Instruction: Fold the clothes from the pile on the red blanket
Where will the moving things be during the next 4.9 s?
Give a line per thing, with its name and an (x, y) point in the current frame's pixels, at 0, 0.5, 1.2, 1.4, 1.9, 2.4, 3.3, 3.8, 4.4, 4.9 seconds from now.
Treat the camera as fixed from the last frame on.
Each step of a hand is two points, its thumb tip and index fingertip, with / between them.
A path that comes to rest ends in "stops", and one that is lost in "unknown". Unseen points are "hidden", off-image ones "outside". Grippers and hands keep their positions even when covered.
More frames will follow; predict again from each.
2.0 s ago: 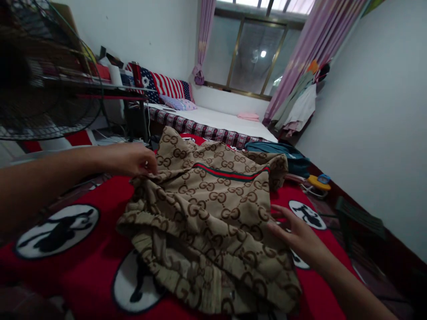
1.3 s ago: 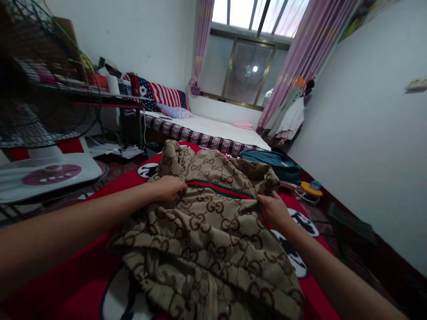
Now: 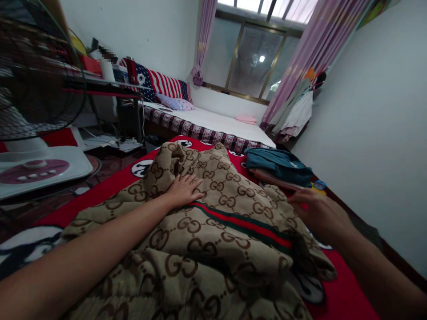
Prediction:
tan patterned jacket with red-green stripe: (217, 236) (210, 225) (213, 229) (212, 227) (209, 225) (210, 224) (208, 223) (211, 212) (218, 185) (220, 188)
left hand: (202, 195)/(202, 181) (203, 194)/(202, 179) (202, 193)/(200, 177) (203, 193)/(200, 180) (202, 193)/(200, 181) (202, 193)/(199, 181) (197, 179)/(190, 165) unknown
right hand: (289, 203)/(285, 205) (255, 168)/(254, 165) (258, 177)/(252, 176) (267, 173)/(265, 168) (230, 192)/(230, 185) (231, 193)/(230, 186) (237, 197)/(241, 193) (243, 170)/(245, 166) (270, 208)/(260, 197) (274, 236)/(258, 215)

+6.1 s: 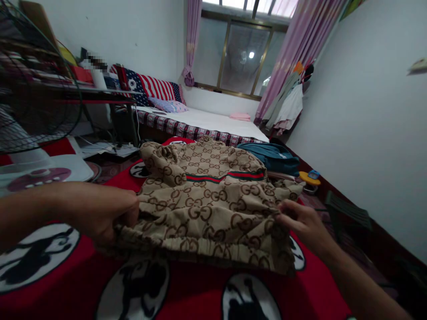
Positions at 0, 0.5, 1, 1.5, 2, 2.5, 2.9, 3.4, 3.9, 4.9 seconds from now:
tan patterned jacket with red-green stripe: (210, 197) (210, 201) (211, 201) (207, 200) (206, 201) (206, 201) (206, 201) (206, 201) (206, 201) (206, 205)
left hand: (115, 243)/(119, 245) (215, 204)/(220, 190) (226, 216)/(225, 198) stops
right hand: (276, 219)/(277, 221) (267, 190)/(268, 182) (282, 186)/(280, 181) (238, 196)/(236, 190) (236, 201)/(234, 194) stops

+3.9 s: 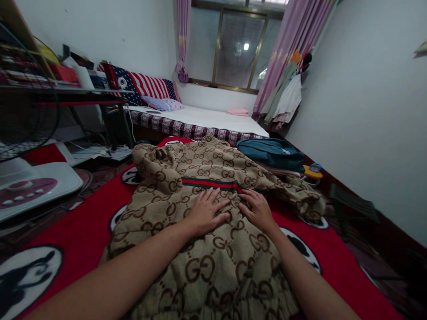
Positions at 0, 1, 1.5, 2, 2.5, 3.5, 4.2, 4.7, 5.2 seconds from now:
tan patterned jacket with red-green stripe: (207, 206) (208, 210) (203, 212) (201, 214) (207, 209) (200, 207) (195, 207) (196, 209) (202, 210)
left hand: (230, 217)/(230, 201) (187, 204)/(190, 193) (150, 219)/(157, 196) (149, 175)/(147, 175) (222, 199)/(219, 185) (225, 203)/(229, 190) (217, 192)/(223, 190) (144, 177)/(122, 151) (193, 160)/(198, 139)
right hand: (240, 204)/(238, 197) (256, 219)/(259, 202) (264, 229)/(261, 211) (249, 256)/(236, 241) (267, 174)/(265, 166) (238, 176)/(238, 168) (227, 191)/(227, 185) (228, 191)/(227, 187) (230, 190)/(225, 189)

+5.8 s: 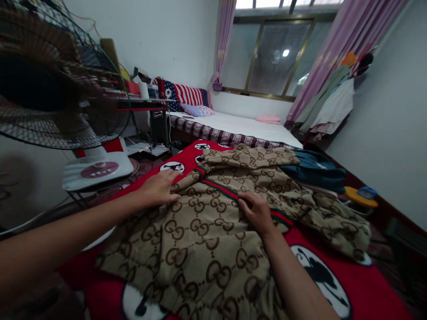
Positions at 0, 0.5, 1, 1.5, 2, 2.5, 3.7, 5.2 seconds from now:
tan patterned jacket with red-green stripe: (222, 216) (215, 216) (237, 217) (233, 210) (241, 213) (247, 214) (241, 208) (242, 212)
left hand: (180, 196)/(182, 177) (158, 201)/(163, 196) (195, 248)/(200, 248) (194, 248)/(199, 246) (220, 272)/(208, 264) (234, 190)/(229, 177) (233, 189)/(228, 175) (223, 173)/(228, 175)
right hand: (240, 199)/(237, 198) (203, 218)/(205, 220) (212, 176)/(213, 178) (227, 169)/(226, 156) (254, 171)/(252, 169) (260, 174)/(259, 169) (224, 160)/(227, 159) (319, 122)/(332, 118)

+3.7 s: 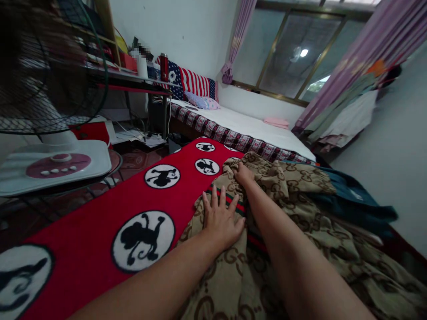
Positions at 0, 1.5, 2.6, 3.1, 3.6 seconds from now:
tan patterned jacket with red-green stripe: (252, 244) (266, 278) (267, 268) (254, 253) (269, 261)
left hand: (246, 219)/(238, 196) (235, 198)/(240, 198) (229, 176)/(231, 175) (255, 159)/(253, 155) (252, 175)/(254, 164)
right hand: (232, 170)/(236, 169) outside outside unknown

